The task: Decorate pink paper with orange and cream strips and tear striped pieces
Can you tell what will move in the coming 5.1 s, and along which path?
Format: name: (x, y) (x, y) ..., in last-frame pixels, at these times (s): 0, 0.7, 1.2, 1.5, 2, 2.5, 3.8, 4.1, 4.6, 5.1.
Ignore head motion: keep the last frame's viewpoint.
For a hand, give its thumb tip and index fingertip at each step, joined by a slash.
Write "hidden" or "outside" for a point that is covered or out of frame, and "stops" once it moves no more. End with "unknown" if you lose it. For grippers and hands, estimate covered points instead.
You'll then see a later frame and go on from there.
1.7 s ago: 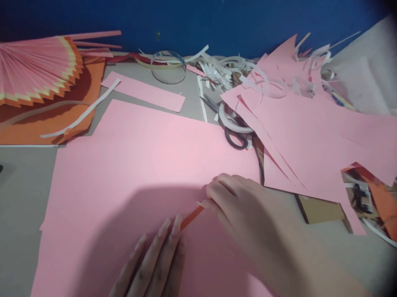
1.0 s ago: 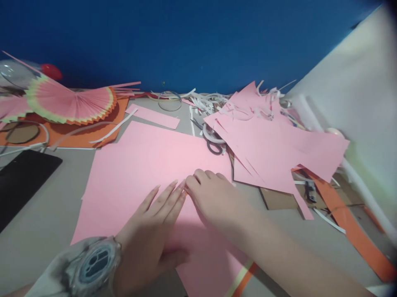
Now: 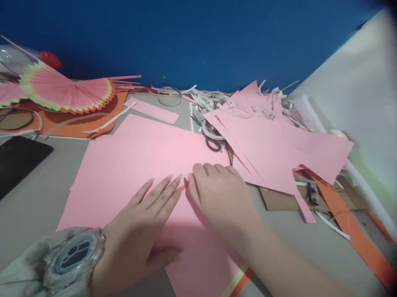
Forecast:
pink sheet with cream and orange border: (202, 247) (200, 238) (199, 236) (199, 236) (198, 238) (199, 235) (200, 237) (200, 236) (199, 238) (199, 234)
thin orange paper strip: (183, 187) (185, 183) (186, 182) (188, 181) (186, 182) (189, 180) (189, 179) (189, 180) (189, 179) (193, 174)
left hand: (176, 241)/(184, 189) (176, 255)/(183, 189) (178, 247)/(186, 192) (175, 246)/(187, 193) unknown
right hand: (196, 175)/(199, 181) (199, 172)/(200, 180) (196, 172)/(196, 178) (195, 173)/(197, 178) (195, 173)/(200, 178) (201, 167)/(210, 177) (201, 169)/(203, 175) (201, 170)/(203, 176) (201, 167)/(203, 171) (189, 175)/(208, 170)

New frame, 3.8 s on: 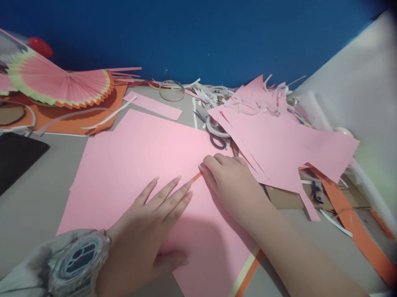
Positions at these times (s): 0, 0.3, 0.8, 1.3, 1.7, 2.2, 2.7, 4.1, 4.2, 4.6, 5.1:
pink sheet with cream and orange border: (208, 238) (207, 237) (207, 239) (207, 235) (207, 234) (207, 234) (210, 227) (201, 245) (201, 245) (198, 244) (186, 254)
thin orange paper strip: (194, 178) (194, 179) (194, 179) (199, 174) (195, 178) (197, 176) (197, 175) (184, 191) (185, 190) (182, 189) (175, 200)
left hand: (186, 248)/(193, 194) (185, 248)/(193, 195) (186, 249)/(193, 195) (186, 249)/(194, 192) (187, 247)/(194, 194) (187, 249)/(194, 194) (185, 242)/(194, 196) (174, 202)/(170, 212) (173, 201)/(170, 212) (171, 198)/(175, 203) (170, 197)/(177, 196)
right hand: (207, 168)/(209, 174) (207, 169)/(208, 175) (207, 166)/(209, 170) (194, 174)/(214, 169) (208, 164)/(216, 165) (212, 159)/(214, 161) (219, 154)/(217, 159) (198, 180)/(189, 174) (200, 178)/(190, 167) (202, 180)/(202, 180) (216, 206)/(202, 216)

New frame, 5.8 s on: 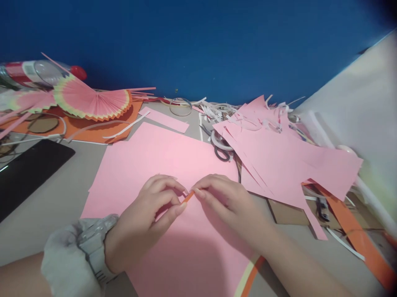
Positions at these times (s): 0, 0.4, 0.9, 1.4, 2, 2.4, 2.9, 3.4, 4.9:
pink sheet with cream and orange border: (194, 250) (195, 251) (194, 253) (192, 252) (193, 251) (194, 253) (194, 252) (195, 253) (211, 230)
thin orange paper strip: (188, 196) (190, 197) (190, 198) (189, 197) (189, 195) (190, 200) (190, 199) (190, 202) (190, 188)
right hand: (200, 191)/(193, 196) (212, 178)/(202, 178) (207, 184)/(201, 186) (205, 193)/(195, 191) (207, 193)/(195, 192) (212, 182)/(207, 180) (206, 194)/(200, 195) (202, 188)/(202, 198) (221, 165)/(225, 177)

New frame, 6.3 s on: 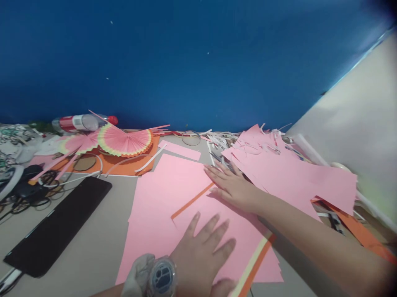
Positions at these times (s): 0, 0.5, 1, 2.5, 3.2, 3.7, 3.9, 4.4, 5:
pink sheet with cream and orange border: (223, 229) (221, 220) (220, 228) (213, 213) (213, 211) (210, 213) stops
thin orange paper strip: (195, 199) (196, 186) stops
cream strip with white backing: hidden hidden hidden (177, 129) (202, 97) (197, 219) (204, 222) (226, 218) (221, 217)
curled white scrap strip: hidden hidden hidden hidden (195, 136) (195, 136) (195, 136) (195, 136) (202, 121)
left hand: (235, 282)/(239, 242) (219, 247)/(227, 222) (233, 265)/(223, 229) (230, 258)/(223, 223) (225, 254)/(224, 224) (206, 214)/(208, 230) (207, 216)/(204, 238) (213, 216)/(214, 241) (209, 219)/(211, 241)
right hand: (211, 191)/(203, 169) (203, 174)/(199, 163) (143, 168)/(149, 155) (178, 129)/(180, 127) (206, 86)/(209, 84) (216, 224)/(203, 215) (217, 218)/(216, 226) (216, 148)/(212, 143) (212, 116)/(209, 117)

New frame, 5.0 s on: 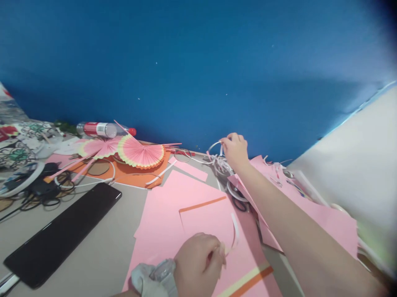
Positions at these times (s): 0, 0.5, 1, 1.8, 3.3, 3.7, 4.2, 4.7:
cream strip with white backing: (231, 246) (232, 246) (212, 229) (226, 251) (215, 226) stops
curled white scrap strip: (214, 145) (196, 151) stops
left hand: (219, 246)/(220, 271) (219, 246)/(220, 273) (212, 228)/(212, 249) (221, 245)/(218, 267) (213, 235)/(221, 241) (213, 233)/(218, 237) stops
right hand: (223, 142)/(221, 143) (210, 138)/(211, 129) (220, 236)/(212, 234) (233, 243)/(233, 249) (227, 245)/(216, 230) (226, 241)/(214, 227) (223, 239)/(214, 226) (224, 238)/(214, 226)

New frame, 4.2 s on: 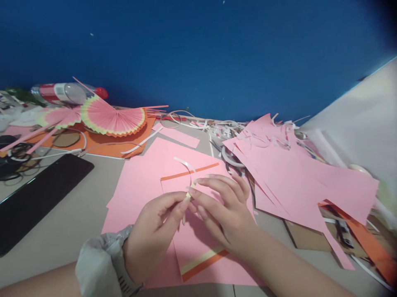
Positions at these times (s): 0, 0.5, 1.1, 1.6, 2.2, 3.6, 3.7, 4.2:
left hand: (187, 202)/(196, 204) (188, 202)/(196, 205) (189, 200)/(193, 214) (189, 200)/(194, 214) (189, 199)/(198, 208) (190, 202)/(201, 208) (190, 201)/(201, 207) (191, 201)/(198, 216)
right hand: (201, 206)/(190, 193) (202, 206)/(191, 193) (197, 214)/(190, 195) (195, 217)/(189, 196) (197, 215)/(189, 197) (200, 214)/(190, 197) (200, 215)/(190, 199) (201, 215)/(191, 202)

